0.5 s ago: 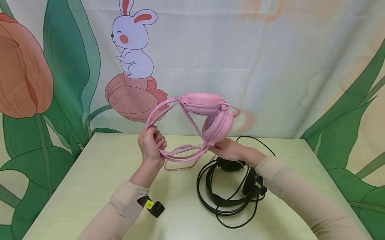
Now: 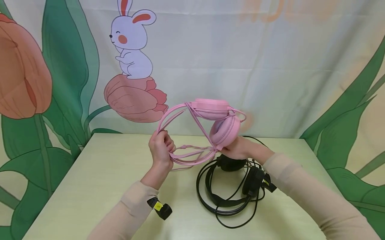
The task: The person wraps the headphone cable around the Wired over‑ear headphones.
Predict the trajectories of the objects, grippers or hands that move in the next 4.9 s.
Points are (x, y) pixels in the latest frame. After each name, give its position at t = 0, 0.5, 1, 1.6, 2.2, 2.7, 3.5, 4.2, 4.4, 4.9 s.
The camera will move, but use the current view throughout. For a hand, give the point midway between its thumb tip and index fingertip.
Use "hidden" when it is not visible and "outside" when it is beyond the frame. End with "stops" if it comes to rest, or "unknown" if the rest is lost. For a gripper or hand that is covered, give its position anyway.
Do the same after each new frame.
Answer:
pink wired over-ear headphones: (202, 130) (204, 123) (203, 118) (187, 108) (180, 111) (176, 119) (174, 133) (167, 134) (162, 136) (164, 138)
left hand: (165, 133) (169, 130) (166, 128) (152, 123) (144, 121) (140, 124) (139, 130) (133, 131) stops
right hand: (214, 147) (214, 140) (213, 136) (203, 131) (201, 139) (201, 150) (203, 159) (202, 154) (202, 149) (201, 136)

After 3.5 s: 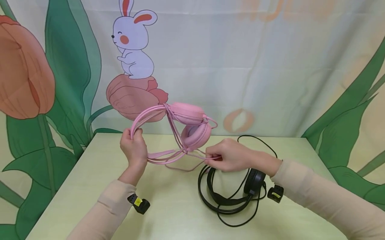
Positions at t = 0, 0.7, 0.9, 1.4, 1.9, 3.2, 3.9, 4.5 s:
pink wired over-ear headphones: (176, 132) (168, 133) (164, 135) (165, 138) (170, 141) (183, 154) (188, 161) (190, 168)
left hand: (141, 129) (135, 130) (135, 131) (137, 132) (145, 131) (155, 138) (158, 143) (156, 150)
right hand: (204, 158) (204, 153) (203, 148) (202, 135) (199, 129) (206, 111) (214, 102) (211, 107)

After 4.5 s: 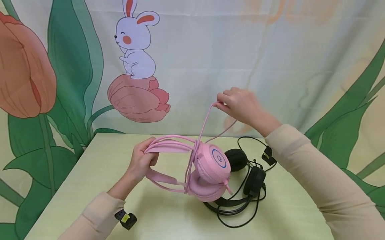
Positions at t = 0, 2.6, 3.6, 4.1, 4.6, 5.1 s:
pink wired over-ear headphones: (191, 167) (190, 130) (181, 130) (179, 130) (177, 124) (172, 126)
left hand: (157, 148) (155, 130) (147, 134) (145, 134) (142, 131) (137, 129)

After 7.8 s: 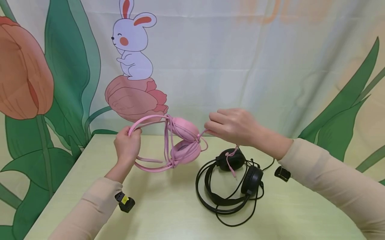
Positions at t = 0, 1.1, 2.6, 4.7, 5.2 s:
pink wired over-ear headphones: (168, 141) (181, 152) (192, 167) (191, 124) (186, 125)
left hand: (140, 131) (159, 136) (164, 145) (156, 116) (152, 118)
right hand: (202, 128) (206, 115) (211, 116) (182, 147) (184, 154)

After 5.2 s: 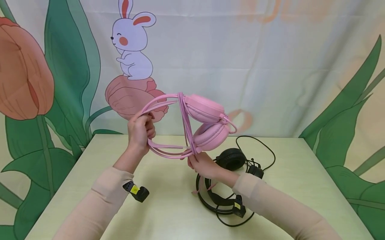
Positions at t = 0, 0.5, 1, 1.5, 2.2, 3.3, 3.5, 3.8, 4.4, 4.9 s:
pink wired over-ear headphones: (186, 125) (185, 123) (182, 125) (178, 127) (181, 135) (191, 149) stops
left hand: (152, 118) (151, 118) (147, 121) (144, 123) (150, 128) (161, 140) (162, 141) stops
right hand: (184, 154) (184, 156) (186, 160) (191, 167) (198, 162) (191, 160) (191, 159) (190, 155) stops

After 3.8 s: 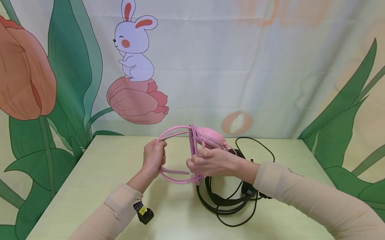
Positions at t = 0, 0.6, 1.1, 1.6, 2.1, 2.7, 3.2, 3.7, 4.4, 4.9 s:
pink wired over-ear headphones: (194, 151) (193, 151) (193, 151) (193, 152) (196, 152) (193, 149) (190, 148) (191, 148) (188, 153) (182, 155)
left hand: (164, 143) (164, 144) (163, 144) (164, 145) (166, 146) (164, 145) (160, 147) (161, 147) (160, 151) (158, 151)
right hand: (191, 156) (193, 156) (192, 154) (191, 156) (189, 163) (192, 156) (190, 163) (190, 163) (188, 170) (182, 171)

